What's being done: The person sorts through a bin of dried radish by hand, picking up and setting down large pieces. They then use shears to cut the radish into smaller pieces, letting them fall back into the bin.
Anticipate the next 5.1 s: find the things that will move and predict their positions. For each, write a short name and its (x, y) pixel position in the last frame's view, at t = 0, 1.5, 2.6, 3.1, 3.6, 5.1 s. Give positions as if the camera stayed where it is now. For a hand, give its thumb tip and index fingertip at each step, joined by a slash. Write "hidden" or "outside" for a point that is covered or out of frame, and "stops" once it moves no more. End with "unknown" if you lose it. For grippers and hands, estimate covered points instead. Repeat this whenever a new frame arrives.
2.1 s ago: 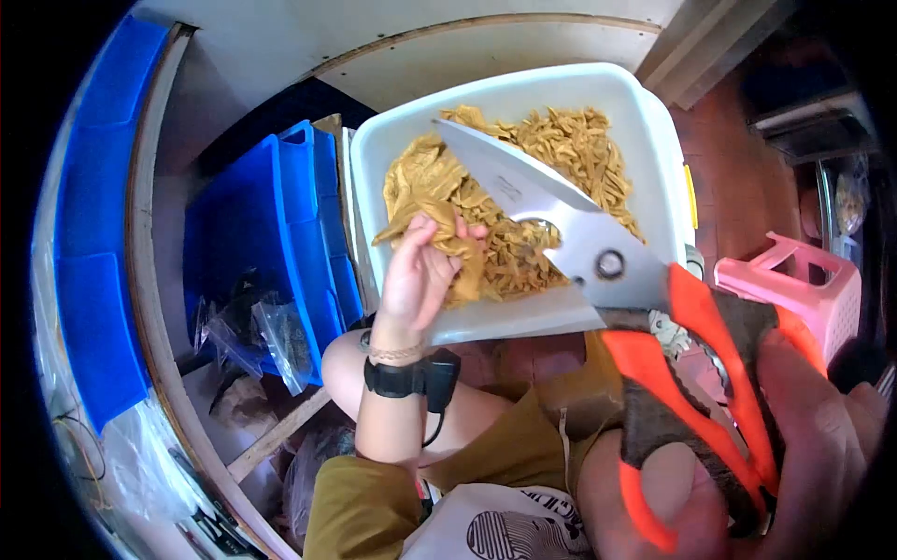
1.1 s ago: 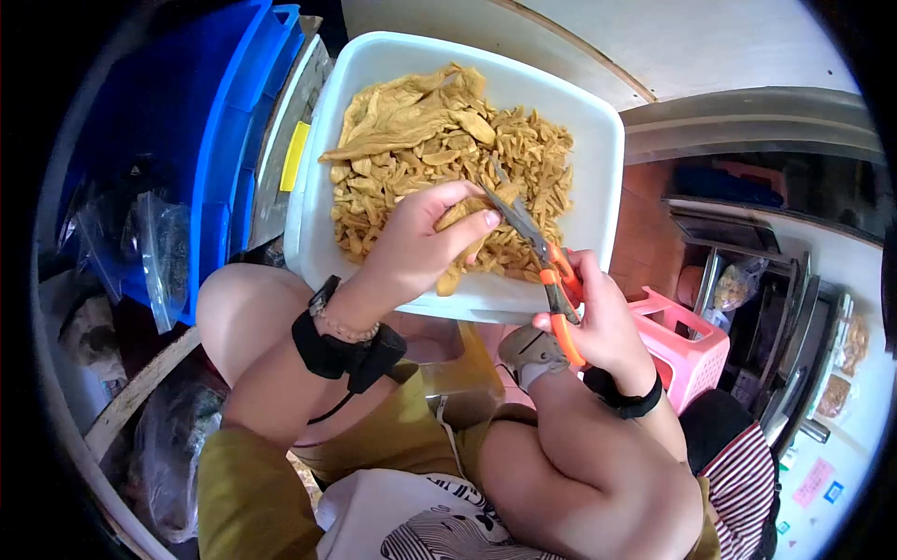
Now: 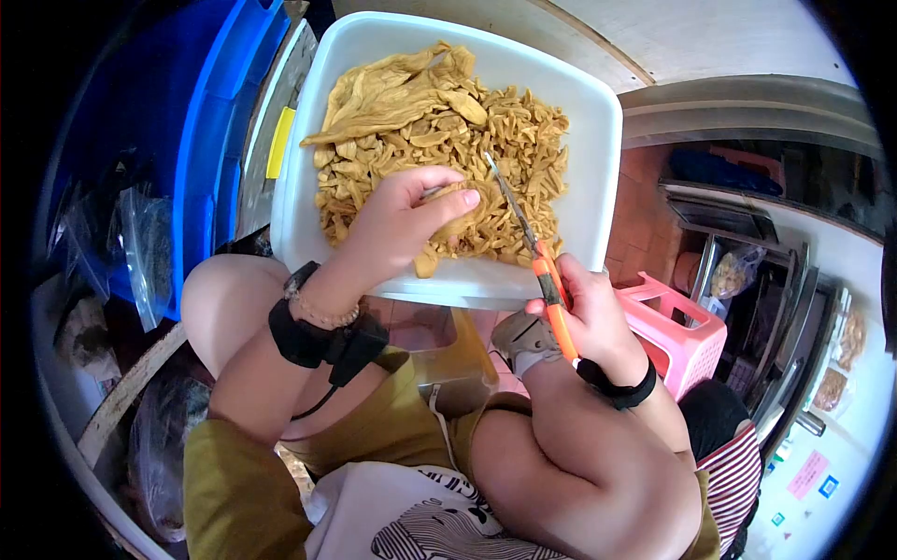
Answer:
large dried radish piece: (451, 213) (461, 220) (465, 223) (463, 227) (450, 182) (455, 203)
left hand: (477, 197)/(472, 208) (494, 217)/(492, 216) (488, 225)/(491, 205) (486, 227)/(487, 209) (461, 178)/(454, 166) (472, 199)/(436, 182)
right hand: (521, 305)/(545, 278) (520, 323)/(571, 266) (516, 321)/(564, 249) (515, 318)/(564, 266) (523, 322)/(583, 268) (521, 316)/(568, 284)

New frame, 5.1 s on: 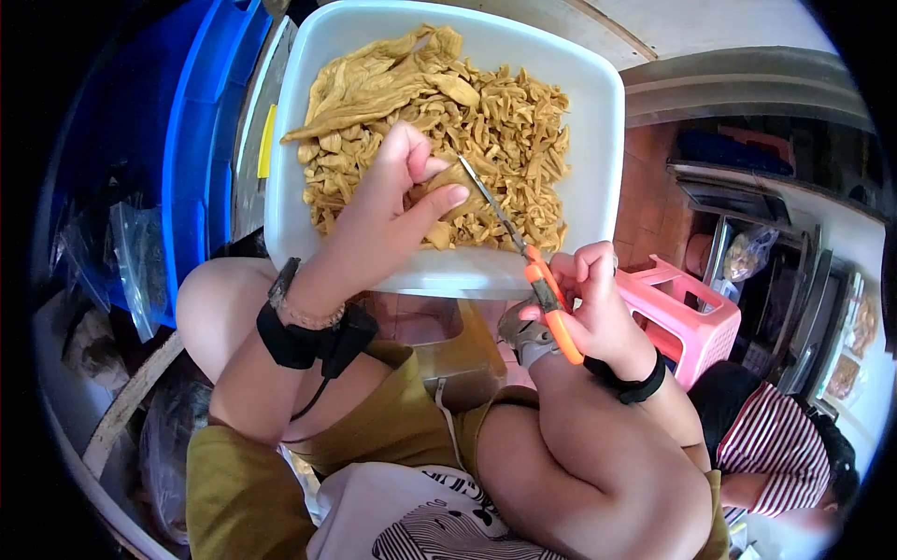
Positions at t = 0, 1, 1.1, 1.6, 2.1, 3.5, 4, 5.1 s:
large dried radish piece: (442, 190) (455, 172) (462, 177) (490, 205) (461, 188) (483, 193) (457, 187) (479, 194)
left hand: (460, 185)/(419, 170) (459, 170)/(466, 159) (471, 179)/(479, 165) (496, 206)/(505, 200) (476, 185)/(466, 186) (479, 200)/(480, 170) (462, 193)/(465, 165) (477, 196)/(444, 169)
right hand: (522, 308)/(572, 273) (520, 321)/(570, 256) (521, 324)/(568, 256) (506, 329)/(556, 234) (527, 311)/(583, 268) (514, 336)/(555, 240) (519, 317)/(576, 257) (512, 332)/(564, 249)

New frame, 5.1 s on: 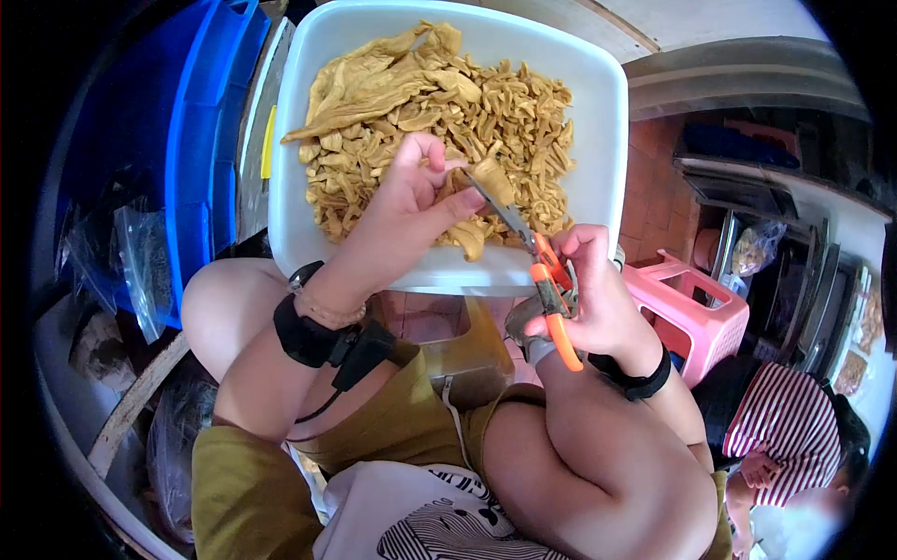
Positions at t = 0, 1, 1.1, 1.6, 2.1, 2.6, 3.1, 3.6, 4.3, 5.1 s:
large dried radish piece: (479, 189) (446, 184) (447, 177) (458, 156) (484, 190) (455, 179) (442, 188) (445, 150) (497, 196) (470, 172)
left hand: (478, 191)/(444, 165) (466, 183)/(424, 157) (466, 178)/(425, 152) (449, 160)/(437, 128) (481, 198)/(448, 156) (461, 172)/(427, 137) (470, 187)/(432, 158) (439, 148)/(414, 133) (484, 207)/(471, 185) (455, 174)/(449, 153)
right hand: (517, 329)/(568, 244) (522, 299)/(579, 255) (523, 296)/(579, 256) (521, 327)/(578, 246) (517, 329)/(570, 238) (526, 306)/(586, 268) (523, 302)/(581, 256) (525, 312)/(583, 251) (512, 326)/(562, 240) (523, 314)/(578, 267)

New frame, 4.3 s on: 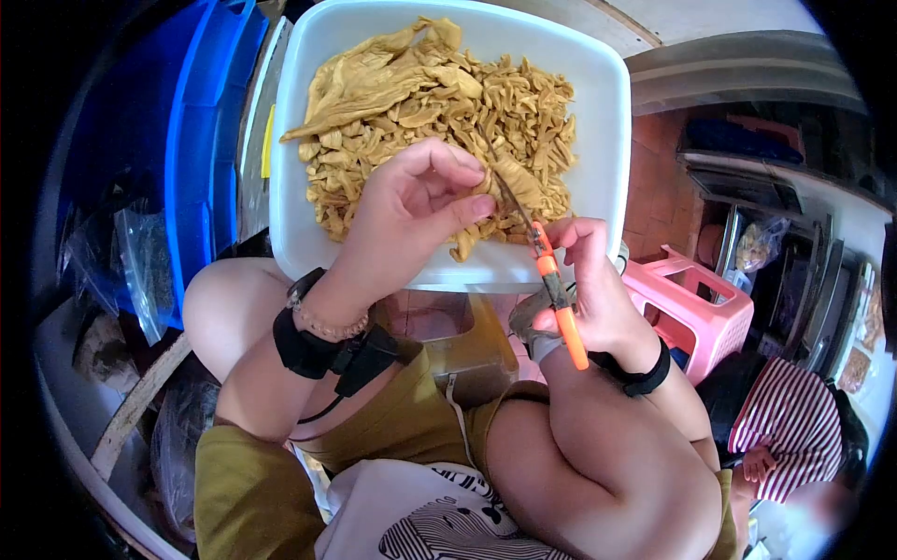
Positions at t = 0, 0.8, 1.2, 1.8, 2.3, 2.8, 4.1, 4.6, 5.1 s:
large dried radish piece: (498, 193) (470, 169) (456, 181) (456, 149) (483, 182) (465, 167) (470, 175) (457, 202) (459, 184)
left hand: (484, 205)/(471, 182) (455, 171)/(448, 150) (469, 188)/(450, 164) (440, 155)/(404, 144) (474, 189)/(431, 174) (457, 171)/(408, 155) (456, 167)/(435, 153) (453, 167)/(439, 158) (462, 163)/(470, 172)
right hand: (515, 324)/(564, 237) (525, 312)/(582, 265) (525, 306)/(584, 255) (519, 324)/(578, 248) (510, 314)/(566, 244) (524, 306)/(581, 258) (518, 304)/(569, 243) (543, 311)/(589, 254) (534, 296)/(588, 247)

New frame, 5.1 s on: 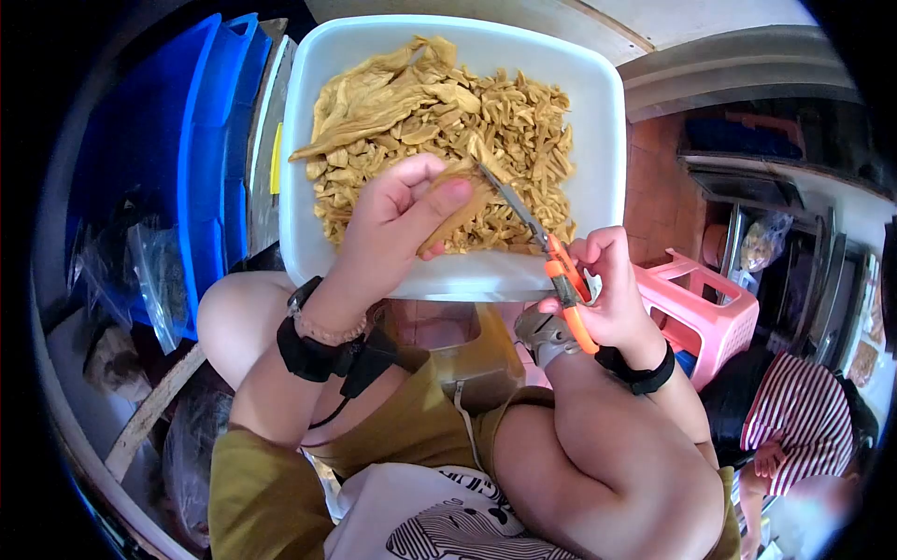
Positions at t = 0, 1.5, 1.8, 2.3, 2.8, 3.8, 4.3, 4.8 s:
orange-handled shears: (547, 242) (565, 255) (560, 249) (541, 247) (545, 251) (540, 249) (546, 252) (566, 252)
large dried radish piece: (457, 199) (455, 198) (458, 183) (475, 226) (463, 205) (477, 211) (472, 192) (445, 158)
left hand: (459, 179)/(467, 187) (465, 201)/(457, 190) (463, 177)/(466, 176) (492, 217)/(497, 216) (477, 204)/(473, 204) (484, 233)/(482, 212) (472, 206)/(468, 205) (440, 161)/(433, 153)
right hand: (534, 303)/(585, 253) (560, 301)/(606, 265) (552, 311)/(608, 257) (528, 320)/(575, 244) (542, 311)/(595, 263) (531, 325)/(577, 245) (546, 307)/(590, 264) (559, 316)/(607, 262)

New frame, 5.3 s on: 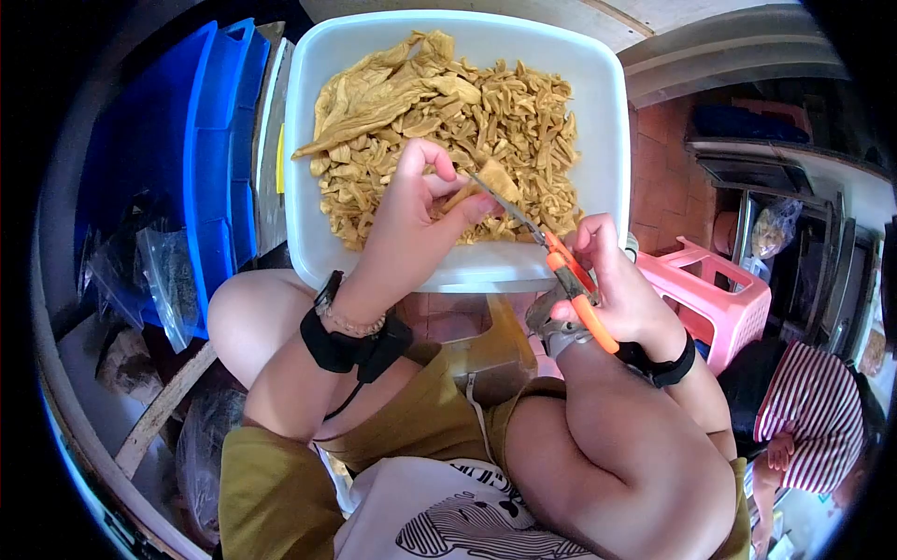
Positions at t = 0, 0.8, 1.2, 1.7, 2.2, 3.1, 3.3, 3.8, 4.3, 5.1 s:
large dried radish piece: (484, 186) (480, 189) (476, 198) (485, 183) (493, 189) (463, 173) (455, 159) (469, 178) (439, 141) (498, 178)
left hand: (484, 194)/(453, 169) (483, 209)/(491, 145) (478, 216)/(483, 119) (486, 203)/(464, 144) (493, 206)/(471, 174) (449, 173)/(449, 160) (442, 163)/(441, 153) (461, 174)/(465, 163) (439, 146)/(437, 139) (492, 198)/(496, 191)
right hand: (542, 312)/(580, 243) (545, 320)/(583, 248) (546, 323)/(584, 254) (546, 316)/(588, 248) (531, 318)/(571, 240) (558, 283)/(602, 252) (556, 289)/(602, 250) (552, 297)/(589, 256) (550, 307)/(588, 256) (537, 303)/(584, 233)

